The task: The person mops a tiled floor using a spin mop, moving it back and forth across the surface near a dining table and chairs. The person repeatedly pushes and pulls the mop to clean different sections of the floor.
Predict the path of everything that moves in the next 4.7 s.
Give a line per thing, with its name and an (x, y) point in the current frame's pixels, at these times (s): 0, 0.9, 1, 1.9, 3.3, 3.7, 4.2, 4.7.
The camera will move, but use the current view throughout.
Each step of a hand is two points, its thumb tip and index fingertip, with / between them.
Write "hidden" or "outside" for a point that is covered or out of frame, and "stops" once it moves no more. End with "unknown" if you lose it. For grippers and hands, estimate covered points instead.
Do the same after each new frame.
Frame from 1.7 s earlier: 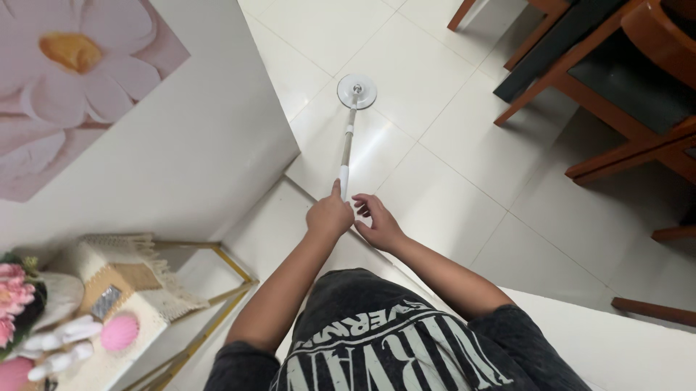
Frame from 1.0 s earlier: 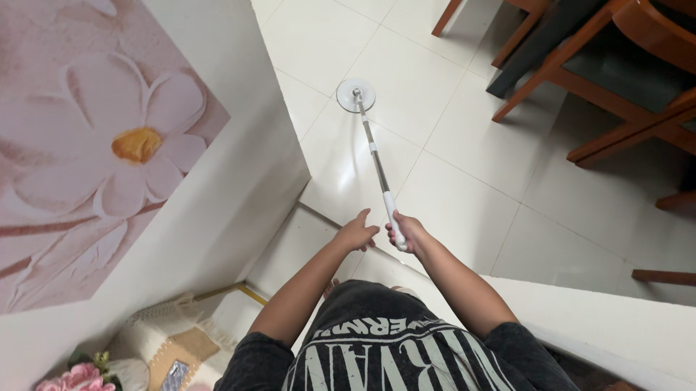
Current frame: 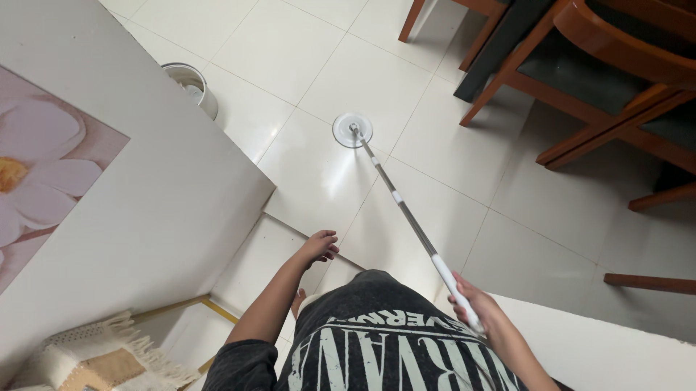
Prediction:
spin mop with round head and white grip: (397, 198) (390, 231) (381, 224) (343, 214) (368, 190) (341, 144) (372, 186) (386, 211)
left hand: (335, 238)/(335, 233) (337, 244)/(337, 239) (335, 245)/(335, 240) (333, 244)/(333, 240) (418, 258)/(407, 267) (359, 217)/(349, 211) (338, 224)/(338, 221) (332, 220)/(336, 218)
right hand: (460, 283)/(453, 273) (488, 320)/(480, 314) (471, 299)/(462, 293) (434, 278)/(427, 270) (424, 273)/(419, 263) (366, 211)/(365, 202) (421, 275)/(416, 268) (425, 313)/(424, 303)

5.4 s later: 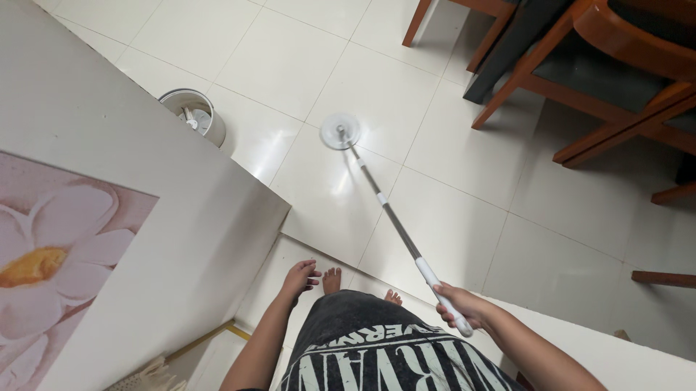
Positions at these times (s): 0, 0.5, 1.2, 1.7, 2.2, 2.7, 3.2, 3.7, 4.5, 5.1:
spin mop with round head and white grip: (382, 199) (331, 132) (386, 124) (441, 188) (473, 244) (478, 200) (486, 175) (457, 176) (408, 212) (430, 185)
left hand: (314, 265)/(317, 262) (337, 252)/(339, 247) (338, 250)/(340, 246) (384, 250)/(388, 244) (379, 255)/(383, 250) (443, 295)/(464, 264) (458, 251)/(452, 250) (368, 198)/(366, 198) (306, 296)/(304, 285) (340, 232)/(346, 213)
right hand: (435, 283)/(429, 284) (357, 195)/(358, 198) (424, 183)/(422, 183) (466, 275)/(466, 264) (504, 357)/(496, 354) (464, 260)/(467, 240) (460, 228)/(467, 211) (465, 238)/(461, 223) (338, 246)/(346, 239) (371, 208)/(374, 203)

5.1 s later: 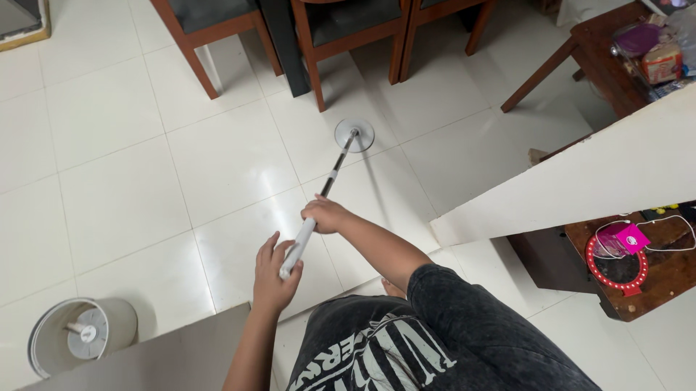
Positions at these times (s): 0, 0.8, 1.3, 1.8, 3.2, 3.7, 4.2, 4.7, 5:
spin mop with round head and white grip: (334, 175) (362, 206) (391, 184) (404, 177) (351, 198) (353, 151) (358, 153) (397, 183) (395, 168)
left hand: (299, 263)/(291, 246) (311, 306)/(292, 314) (334, 268)/(314, 271) (369, 266)/(349, 268) (340, 317)/(325, 329) (365, 245)/(344, 245) (349, 264)/(339, 256) (389, 278)/(385, 256) (381, 258)/(365, 223)
right hand: (311, 228)/(309, 223) (328, 257)/(330, 256) (343, 260)/(337, 235) (351, 246)/(361, 246) (338, 307)/(327, 299) (348, 219)/(347, 220) (358, 219)/(356, 218) (373, 256)/(373, 249) (366, 230)/(369, 223)

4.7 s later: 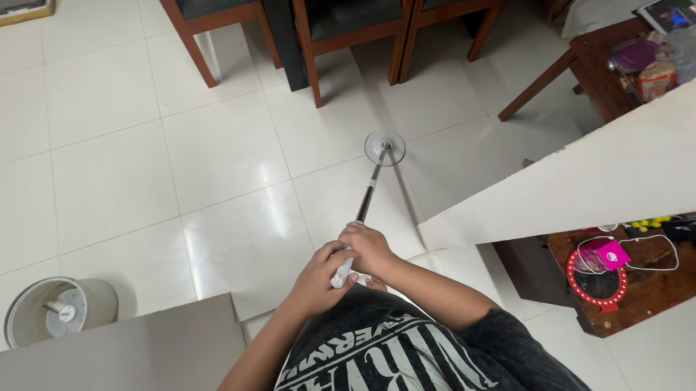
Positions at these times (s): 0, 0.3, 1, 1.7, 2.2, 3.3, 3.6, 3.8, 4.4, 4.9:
spin mop with round head and white grip: (372, 184) (371, 169) (363, 164) (363, 187) (382, 151) (410, 190) (437, 159) (447, 144) (424, 136) (394, 189)
left hand: (355, 278)/(354, 255) (350, 257)/(336, 222) (311, 252)/(299, 226) (345, 270)/(338, 254) (327, 271)/(324, 256) (389, 292)/(393, 267) (399, 267)/(381, 226) (394, 278)/(379, 251) (349, 279)/(332, 264) (365, 281)/(347, 245)
right hand: (345, 256)/(345, 248) (340, 229)/(342, 222) (330, 225)/(326, 222) (324, 263)/(325, 253) (358, 206)/(359, 200) (377, 268)/(382, 258) (421, 204)/(429, 203) (438, 164)/(444, 168) (387, 185)/(395, 178) (349, 266)/(343, 258)

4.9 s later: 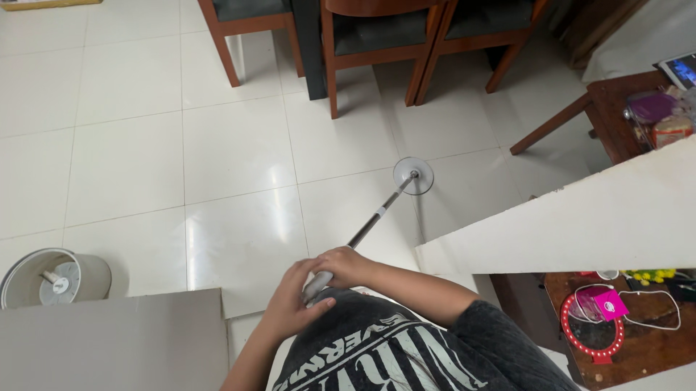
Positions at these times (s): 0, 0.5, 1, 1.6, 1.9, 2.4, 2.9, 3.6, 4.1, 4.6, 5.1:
spin mop with round head and white grip: (381, 212) (376, 218) (422, 174) (377, 198) (338, 219) (298, 243) (383, 221) (311, 201) (370, 225) (370, 220) (306, 237)
left hand: (331, 302)/(320, 261) (328, 295)/(336, 275) (289, 272)/(285, 256) (290, 286)/(291, 276) (287, 293)/(284, 275) (318, 290)/(317, 260) (318, 287)/(313, 272) (344, 286)/(339, 272) (355, 282)/(349, 269) (345, 298)/(338, 284) (350, 278)/(342, 264)
right hand: (326, 281)/(320, 272) (321, 290)/(316, 276) (393, 218)/(397, 217) (313, 239)/(325, 236) (282, 289)/(294, 283) (360, 305)/(370, 304) (515, 232)/(512, 238) (373, 236)/(373, 232) (490, 216)/(486, 215) (488, 194)/(482, 195) (380, 241)/(381, 240)

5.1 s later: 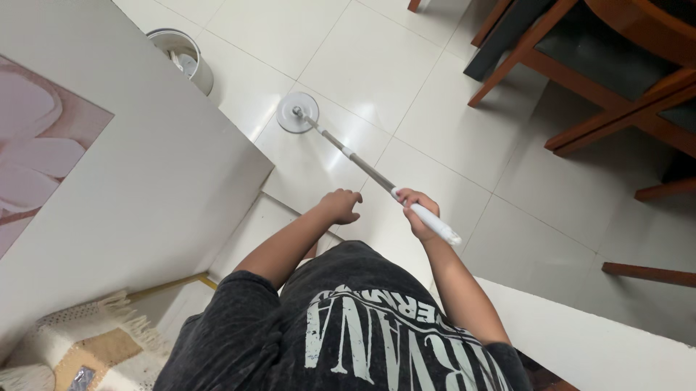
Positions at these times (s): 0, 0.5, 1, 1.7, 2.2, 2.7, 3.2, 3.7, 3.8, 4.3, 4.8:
spin mop with round head and white grip: (347, 152) (402, 200) (407, 202) (382, 197) (396, 209) (427, 212) (419, 243) (370, 250) (359, 251) (385, 298) (443, 357)
left hand: (356, 216)/(359, 200) (435, 250)/(449, 212) (460, 236)/(458, 231) (427, 235)/(425, 233) (436, 255)/(434, 251) (469, 266)/(479, 250) (467, 303)/(479, 287) (412, 294)/(416, 282) (400, 294)/(400, 283) (435, 335)/(430, 324) outside
right hand: (407, 206)/(408, 205) (514, 272)/(513, 265) (580, 276)/(584, 277) (518, 316)/(512, 299) (509, 350)/(520, 359) (606, 352)/(596, 353) outside outside outside outside outside

